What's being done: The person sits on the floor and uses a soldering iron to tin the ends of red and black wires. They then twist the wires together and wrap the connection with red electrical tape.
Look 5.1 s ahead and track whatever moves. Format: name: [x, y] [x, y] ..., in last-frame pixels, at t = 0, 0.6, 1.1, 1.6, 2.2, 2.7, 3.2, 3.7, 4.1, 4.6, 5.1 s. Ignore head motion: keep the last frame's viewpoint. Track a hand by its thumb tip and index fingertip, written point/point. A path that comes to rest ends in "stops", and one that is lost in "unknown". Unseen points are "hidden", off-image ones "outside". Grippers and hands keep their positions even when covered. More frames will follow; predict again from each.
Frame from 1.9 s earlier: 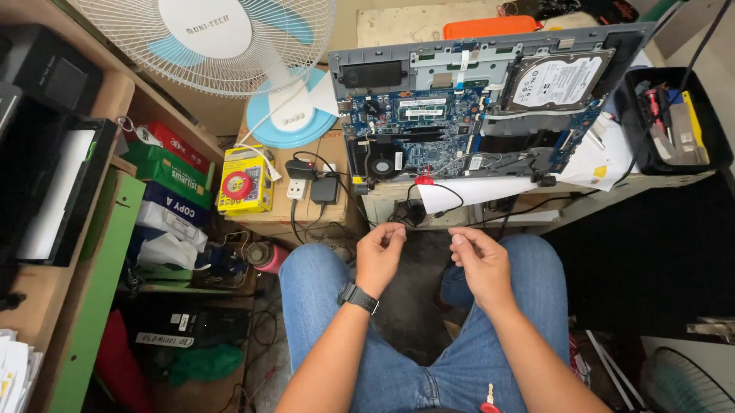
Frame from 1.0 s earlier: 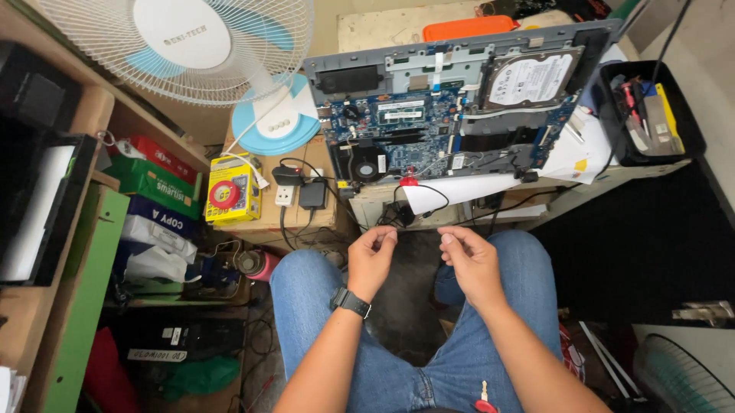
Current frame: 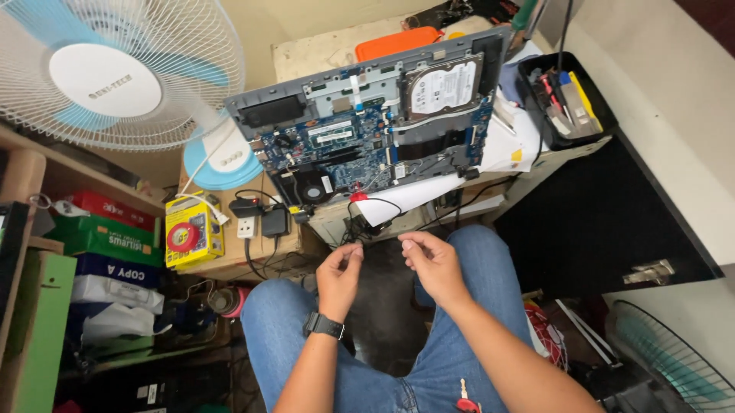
green-handled soldering iron: [521, 21] [521, 21] [521, 21] [525, 5] outside [638, 61] [596, 41] [502, 30] [494, 37] [494, 38] [504, 26]
left hand: [357, 251]/[360, 246] [367, 254]/[362, 277] [367, 255]/[364, 266] [368, 254]/[367, 265] [370, 254]/[369, 265] [374, 256]/[370, 270] [375, 259]/[370, 273] [387, 271]/[379, 281] stops
right hand: [408, 243]/[402, 238] [421, 235]/[410, 247] [549, 71]/[536, 66] [515, 8]/outside outside [684, 63]/[648, 67] [618, 37]/[628, 37] [504, 36]/[500, 24] [496, 41]/[493, 29] [494, 39]/[495, 34] [501, 25]/[506, 26]

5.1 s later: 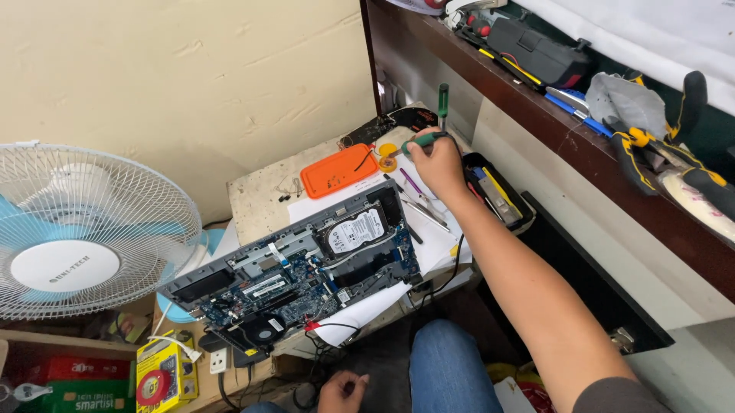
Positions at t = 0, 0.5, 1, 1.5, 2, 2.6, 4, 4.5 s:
green-handled soldering iron: [413, 143] [413, 147] [444, 145] [466, 169] [387, 127] [347, 139] [348, 147] [399, 115]
small coil of solder wire: hidden hidden hidden hidden [287, 185] [287, 185] [273, 155] [167, 160]
left hand: [366, 376]/[362, 386] [367, 376]/[362, 388] [367, 375]/[360, 387] [369, 392]/[368, 393] [87, 300]/[105, 317] [273, 195]/[279, 198] [269, 145]/[272, 150] [161, 153]/[166, 133]
right hand: [409, 144]/[414, 143] [407, 147]/[412, 146] [453, 145]/[456, 142] [492, 166]/[491, 168] [415, 119]/[415, 120] [373, 134]/[375, 130] [358, 147]/[363, 139] [410, 126]/[411, 112]

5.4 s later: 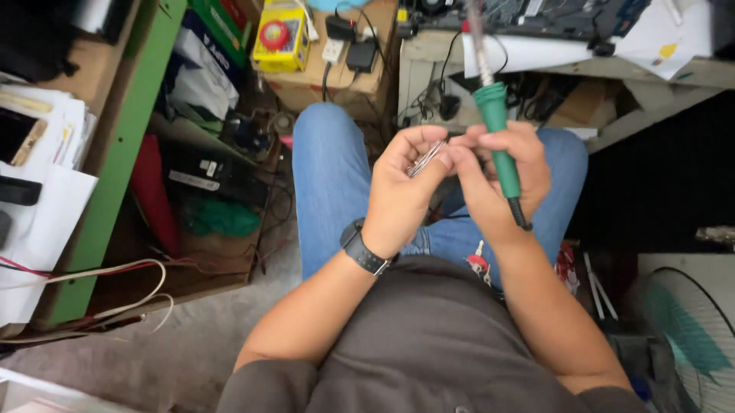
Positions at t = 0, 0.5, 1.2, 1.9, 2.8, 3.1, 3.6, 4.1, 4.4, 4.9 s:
green-handled soldering iron: [490, 99] [485, 117] [578, 158] [574, 158] [562, 154] [561, 154] [559, 153] [558, 154] [559, 154] [570, 144]
small coil of solder wire: [427, 158] [432, 178] [395, 110] [415, 110] [409, 112] [407, 111] [406, 109] [405, 110] [403, 110] [397, 107]
left hand: [447, 154]/[441, 129] [455, 181]/[452, 167] [432, 105]/[427, 111] [453, 110]/[447, 121] [444, 112]/[444, 118] [442, 110]/[441, 114] [440, 110]/[440, 115] [438, 112]/[438, 117] [438, 111]/[438, 116] [427, 101]/[427, 105]
right hand: [465, 147]/[489, 139] [468, 155]/[486, 144] [616, 171]/[603, 161] [604, 168]/[589, 156] [593, 164]/[583, 153] [590, 164]/[579, 151] [588, 162]/[576, 150] [587, 161]/[576, 150] [588, 161]/[577, 150] [588, 155]/[590, 140]

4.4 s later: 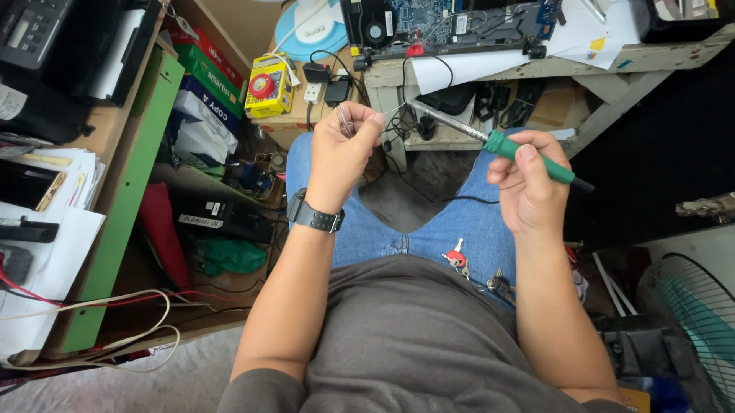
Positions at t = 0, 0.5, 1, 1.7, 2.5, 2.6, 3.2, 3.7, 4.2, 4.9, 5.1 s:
green-handled soldering iron: [498, 143] [509, 134] [538, 101] [513, 95] [495, 116] [498, 117] [495, 115] [558, 93] [547, 62] [506, 30] [505, 23]
small coil of solder wire: [348, 122] [347, 122] [357, 125] [371, 130] [306, 98] [305, 97] [330, 115] [408, 119] [396, 88] [397, 75] [395, 74]
left hand: [377, 118]/[379, 123] [369, 112]/[373, 116] [374, 123]/[375, 117] [385, 126]/[382, 125] [315, 94]/[317, 104] [315, 90]/[320, 96] [334, 115]/[343, 116] [401, 124]/[410, 114] [413, 80]/[414, 81] [414, 64]/[409, 61] [409, 65]/[412, 60]
right hand: [523, 145]/[515, 138] [525, 141]/[527, 128] [545, 116]/[556, 100] [526, 97]/[534, 88] [511, 119]/[512, 114] [512, 119]/[515, 114] [508, 117]/[511, 111] [578, 99]/[574, 94] [565, 66]/[578, 56] [520, 29]/[551, 13] [519, 23]/[550, 7]

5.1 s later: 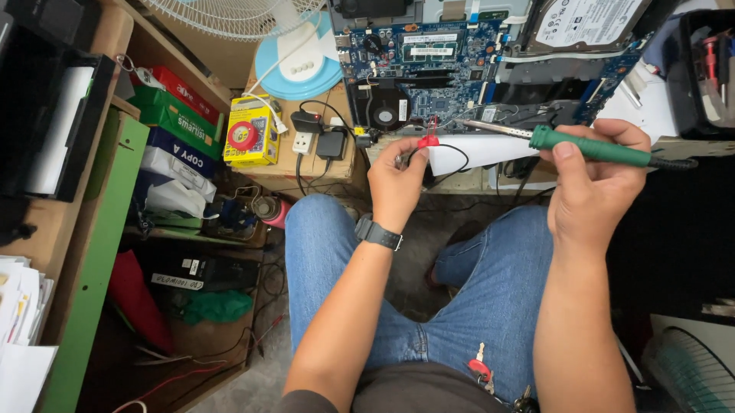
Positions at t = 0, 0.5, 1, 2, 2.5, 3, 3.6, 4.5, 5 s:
green-handled soldering iron: [544, 138] [534, 137] [528, 142] [526, 139] [529, 146] [526, 144] [523, 142] stops
small coil of solder wire: [404, 159] [405, 149] [405, 142] [404, 143] hidden hidden hidden hidden hidden
red and black wire lead with red tape: [428, 141] [420, 137] [414, 135] [415, 136] [421, 121] [416, 120] stops
left hand: [422, 152]/[424, 144] [431, 128]/[432, 144] [424, 130]/[425, 145] [425, 131]/[429, 144] [423, 123]/[428, 127] [427, 118]/[426, 124] stops
right hand: [563, 143]/[602, 130] [548, 142]/[589, 129] [542, 148]/[577, 139] [541, 144]/[574, 135] [540, 154]/[580, 140] [537, 154]/[579, 136] [534, 151]/[577, 131] stops

